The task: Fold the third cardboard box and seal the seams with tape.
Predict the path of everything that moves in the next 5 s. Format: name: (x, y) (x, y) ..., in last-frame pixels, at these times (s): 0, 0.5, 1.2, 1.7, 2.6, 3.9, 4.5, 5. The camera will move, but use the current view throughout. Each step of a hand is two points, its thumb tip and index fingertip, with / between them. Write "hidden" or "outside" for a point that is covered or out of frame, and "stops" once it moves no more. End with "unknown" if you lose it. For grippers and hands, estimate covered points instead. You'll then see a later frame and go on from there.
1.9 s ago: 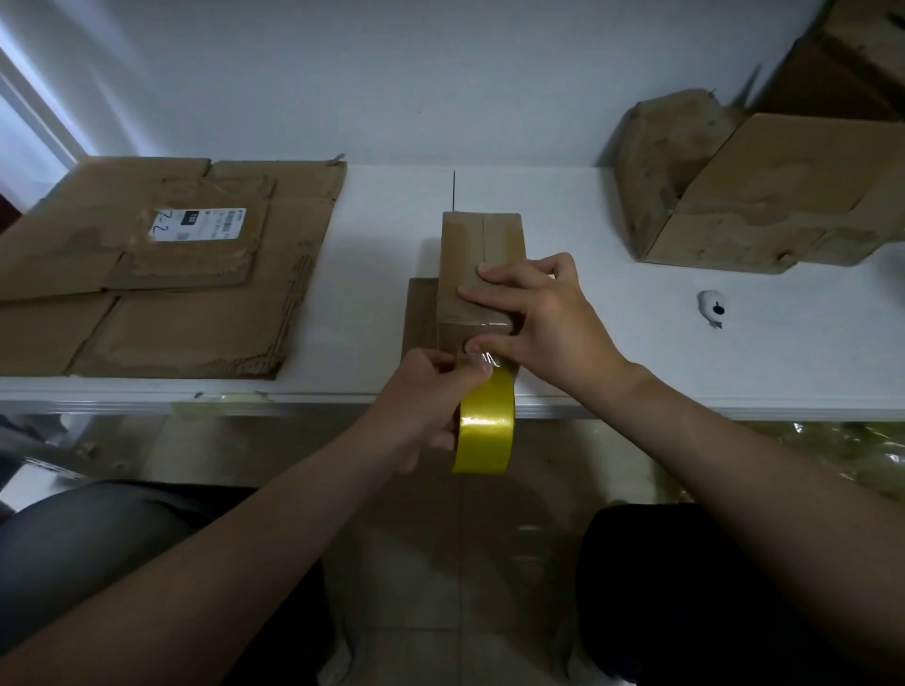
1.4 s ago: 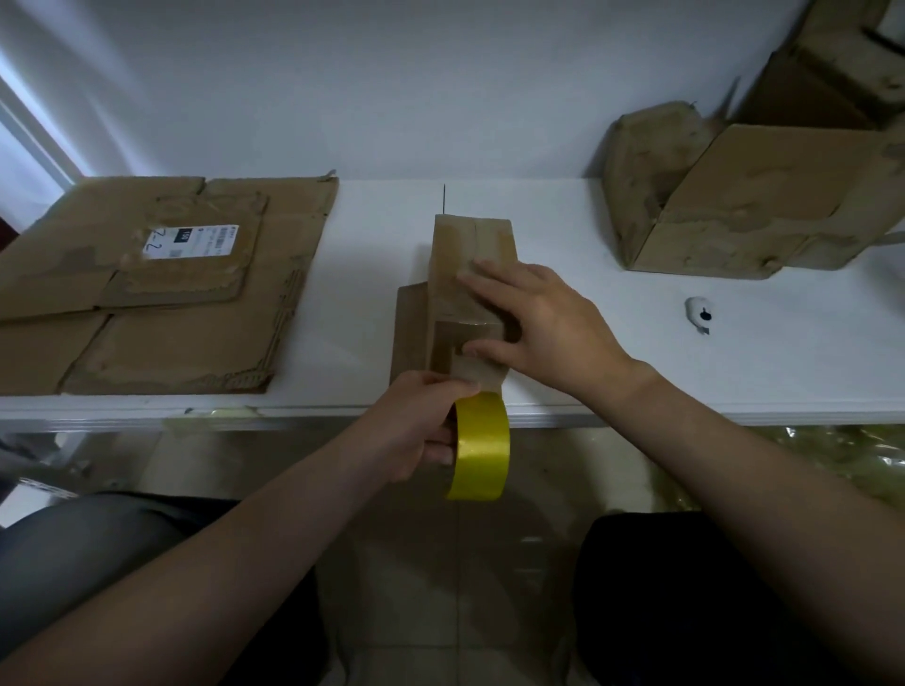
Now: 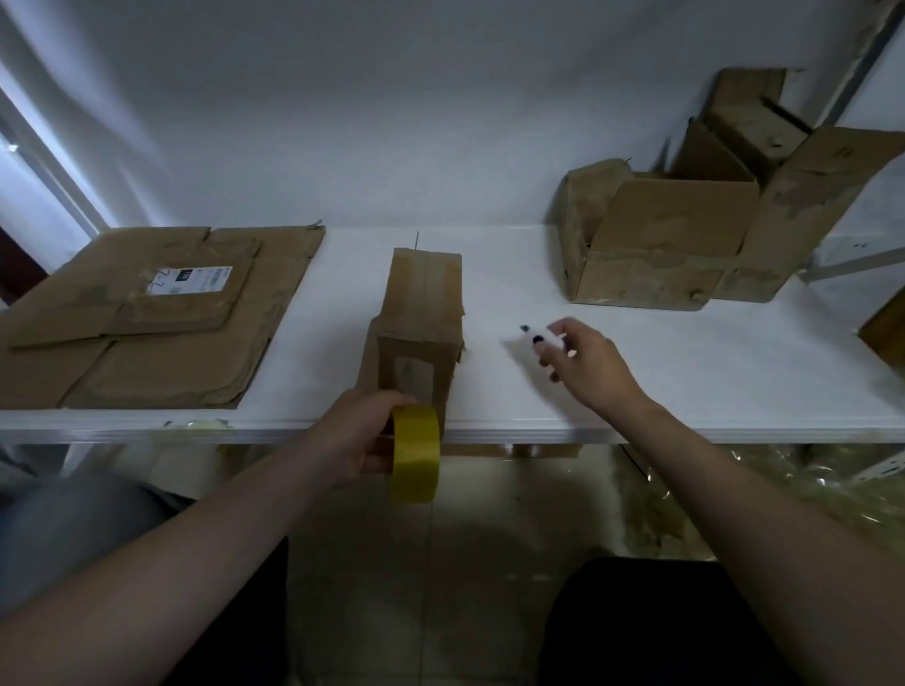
small cardboard box: (420, 325) (408, 326) (403, 329) (408, 338) (429, 327) (418, 306) (404, 299) (404, 299)
yellow tape roll: (414, 453) (391, 459) (398, 460) (317, 437) (364, 334) (351, 322) (320, 308) (347, 289)
small white box cutter: (546, 339) (409, 365) (416, 380) (433, 387) (514, 343) stops
left hand: (420, 400)/(415, 405) (415, 393)/(411, 398) (412, 402)/(414, 405) (342, 377)/(344, 392) (404, 297)/(371, 286) (367, 284)/(360, 274) (320, 272)/(327, 254) (322, 254)/(326, 248)
right hand: (536, 344)/(539, 343) (408, 375)/(413, 365) (409, 392)/(428, 390) (422, 395)/(439, 395) (492, 302)/(504, 295) (421, 340)/(417, 280) (304, 315)/(345, 269) (325, 299)/(335, 246)

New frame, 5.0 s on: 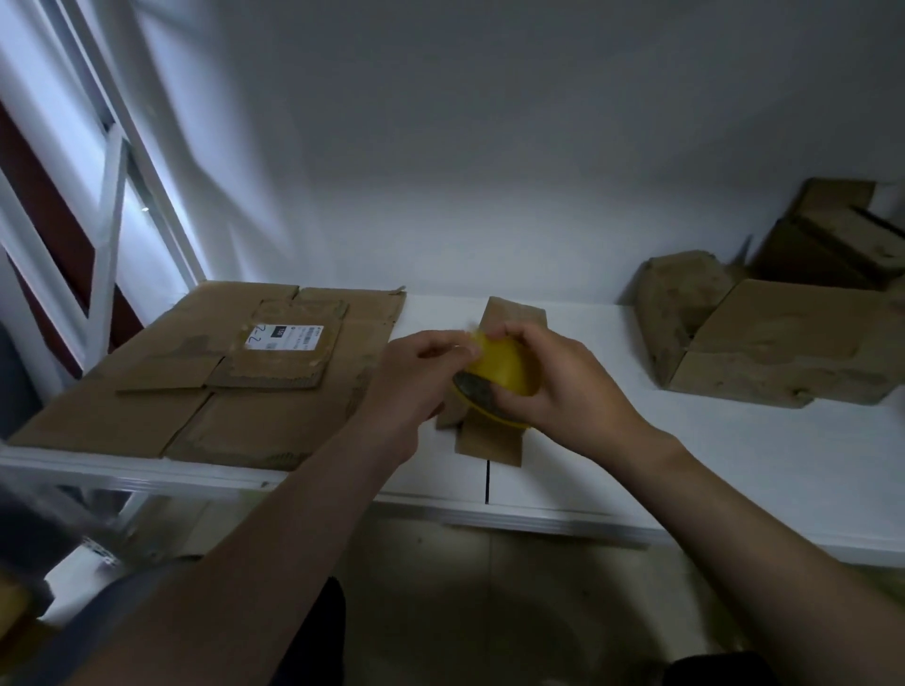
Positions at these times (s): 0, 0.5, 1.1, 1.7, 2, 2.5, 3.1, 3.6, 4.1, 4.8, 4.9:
yellow tape roll: (496, 376) (613, 389) (630, 394) (572, 393) (559, 387) (552, 387) (552, 402) (532, 400) (536, 403) (549, 421) (549, 421)
left hand: (473, 340)/(475, 334) (530, 331)/(534, 341) (467, 332)/(469, 343) (459, 357)/(461, 362) (455, 368)/(462, 372) (444, 382)/(447, 387) (442, 358)/(452, 382) (509, 362)/(437, 342) (446, 350)/(450, 383) (495, 393)/(467, 391) (487, 391)/(467, 390)
right hand: (480, 385)/(488, 334) (584, 394)/(590, 354) (607, 414)/(601, 384) (556, 409)/(548, 383) (541, 406)/(536, 380) (539, 413)/(531, 386) (538, 412)/(534, 386) (516, 414)/(516, 391) (518, 414)/(515, 389) (511, 392)/(517, 369) (504, 398)/(511, 368)

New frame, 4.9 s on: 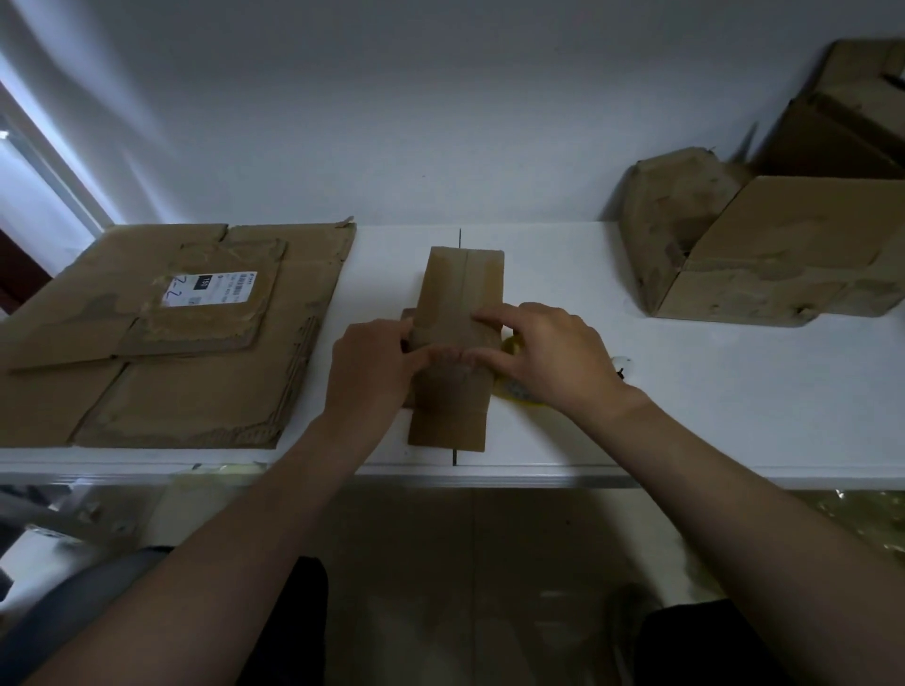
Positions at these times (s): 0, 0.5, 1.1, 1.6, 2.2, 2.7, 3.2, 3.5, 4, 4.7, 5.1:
small cardboard box: (457, 339) (455, 342) (458, 327) (457, 316) (458, 315) (465, 309) (472, 311) (473, 312) (464, 314) (453, 315) (470, 312)
yellow tape roll: (518, 373) (518, 373) (518, 373) (507, 368) (517, 379) (516, 375) (516, 379) (520, 395) (504, 390) (493, 386) (496, 398)
left hand: (446, 340)/(424, 338) (409, 352)/(407, 358) (447, 377)/(413, 326) (455, 340)/(450, 329) (462, 339)/(449, 330) (490, 311)/(446, 327) (488, 311)/(446, 298) (489, 309)/(448, 310) (481, 339)/(447, 312) (445, 332)/(440, 312) (473, 351)/(449, 315)
right hand: (464, 349)/(473, 308) (478, 365)/(476, 308) (465, 356)/(476, 322) (492, 380)/(496, 304) (495, 367)/(506, 329) (486, 378)/(509, 340) (487, 371)/(508, 337) (486, 380)/(496, 345) (469, 369)/(460, 346) (470, 374)/(469, 336) (477, 390)/(480, 350)

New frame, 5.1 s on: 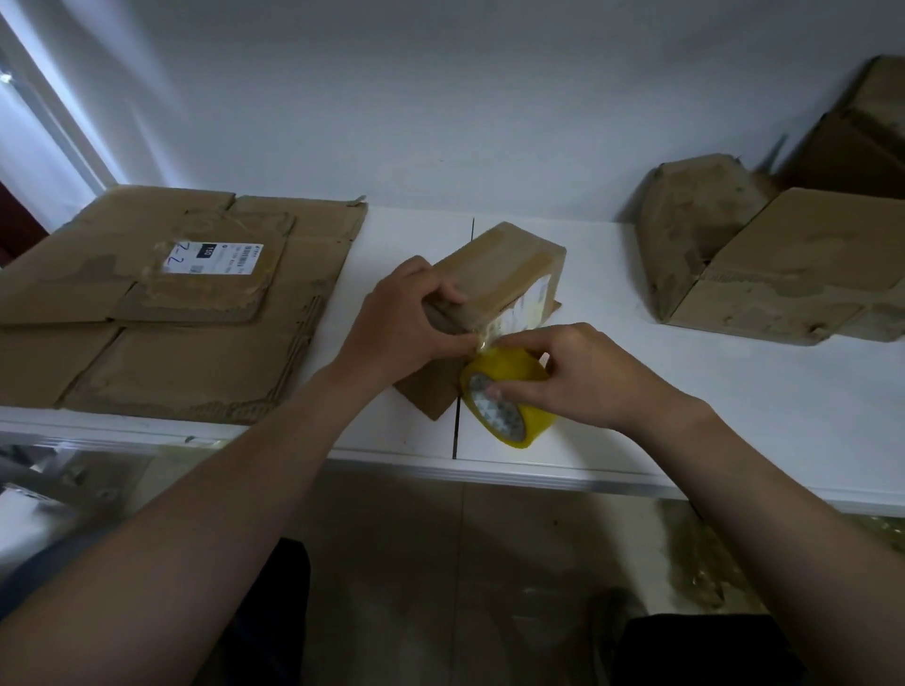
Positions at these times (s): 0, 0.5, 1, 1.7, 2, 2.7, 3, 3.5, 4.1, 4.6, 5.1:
small cardboard box: (484, 304) (458, 321) (437, 319) (435, 320) (436, 320) (458, 324) (458, 324) (458, 324) (439, 317) stops
yellow tape roll: (506, 395) (445, 426) (407, 422) (408, 454) (404, 447) (420, 447) (428, 449) (424, 451) (421, 455) (423, 456) (372, 515)
small white box cutter: (626, 375) (626, 375) (626, 375) (626, 375) (626, 375) (624, 387) (623, 393) (516, 347) (426, 359) (413, 373) (436, 377)
left hand: (484, 344)/(462, 305) (432, 358)/(430, 302) (415, 357)/(409, 368) (423, 392)/(413, 399) (407, 386)/(407, 395) (422, 389)/(416, 391) (426, 392)/(421, 394) (421, 395)/(413, 395) (405, 398)/(407, 395) (409, 394)/(409, 396) (391, 448)/(390, 456)
right hand: (487, 385)/(491, 344) (429, 357)/(425, 286) (398, 347)/(412, 292) (390, 352)/(413, 297) (396, 356)/(415, 295) (631, 380)/(602, 340) (631, 407)/(619, 398) (511, 355)/(511, 366) (410, 369)/(429, 365) (406, 373)/(423, 365) (439, 399)/(458, 384)

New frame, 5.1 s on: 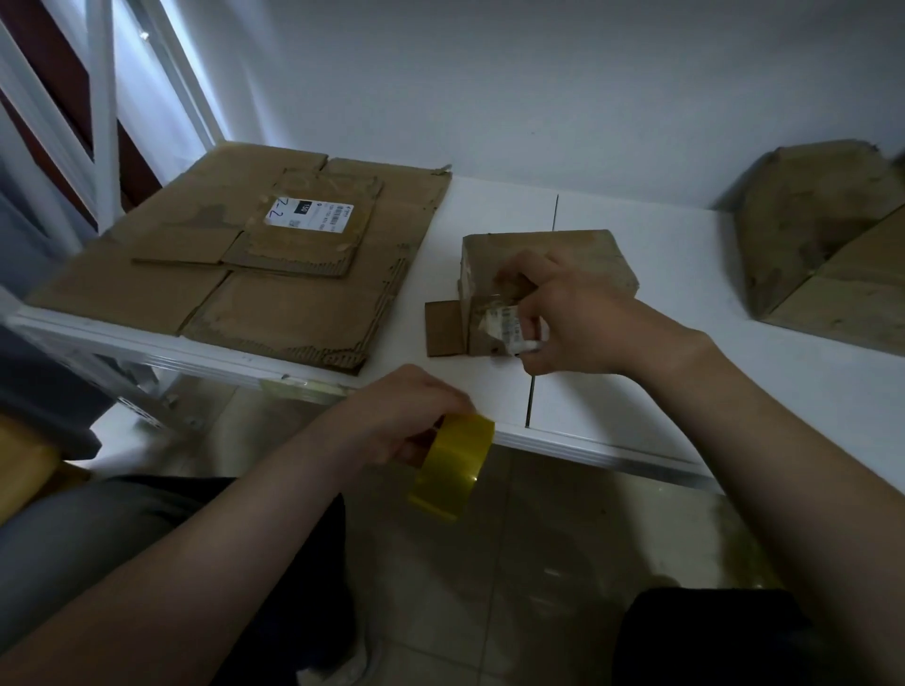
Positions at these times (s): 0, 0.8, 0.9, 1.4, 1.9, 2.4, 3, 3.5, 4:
small cardboard box: (534, 286) (551, 281) (558, 284) (551, 284) (551, 279) (553, 281) (524, 277) (534, 281) (532, 247)
yellow tape roll: (451, 465) (457, 301) (460, 304) (452, 301) (454, 300) (449, 299) (423, 281) (462, 284) (464, 243)
small white box cutter: (525, 344) (582, 306) (593, 363) (613, 351) stops
left hand: (477, 405)/(475, 413) (506, 249)/(453, 240) (506, 249)/(455, 241) (507, 252)/(453, 245) (504, 255)/(455, 247) (499, 255)/(453, 252) (445, 234)/(422, 226) (505, 248)/(464, 224) (500, 234)/(463, 185)
right hand: (524, 366)/(546, 353) (561, 320)/(573, 319) (580, 373)/(594, 370) (566, 301)/(567, 294) (495, 319)/(511, 251) (482, 280)/(513, 254) (504, 308)/(506, 267) (557, 294)/(551, 280) (561, 240)/(602, 193)

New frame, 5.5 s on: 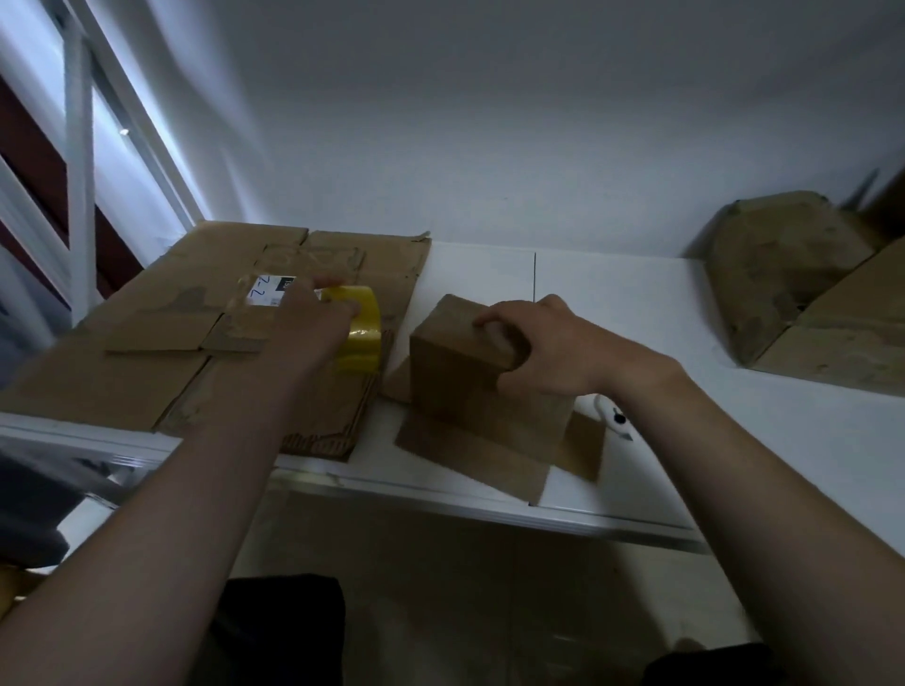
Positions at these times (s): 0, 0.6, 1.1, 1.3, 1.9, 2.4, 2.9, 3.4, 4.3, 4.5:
small cardboard box: (488, 392) (524, 372) (516, 360) (513, 357) (523, 377) (523, 377) (523, 377) (523, 377) (523, 327) (517, 341)
yellow tape roll: (352, 328) (426, 357) (447, 368) (442, 366) (513, 359) (545, 361) (624, 397) (609, 344) (589, 345) (587, 365)
left hand: (355, 299)/(343, 271) (430, 318)/(428, 295) (459, 331)/(445, 305) (461, 327)/(441, 300) (478, 311)/(495, 297) (484, 318)/(483, 312) (426, 325)/(421, 325) (429, 348)/(427, 348) (465, 323)/(466, 317) (452, 326)/(454, 324)
right hand: (494, 381)/(475, 319) (517, 379)/(527, 338) (543, 373)/(530, 343) (548, 367)/(531, 336) (481, 365)/(529, 294) (526, 394)/(539, 327) (596, 405)/(587, 355) (591, 374)/(573, 341) (575, 364)/(560, 337) (571, 374)/(557, 331)

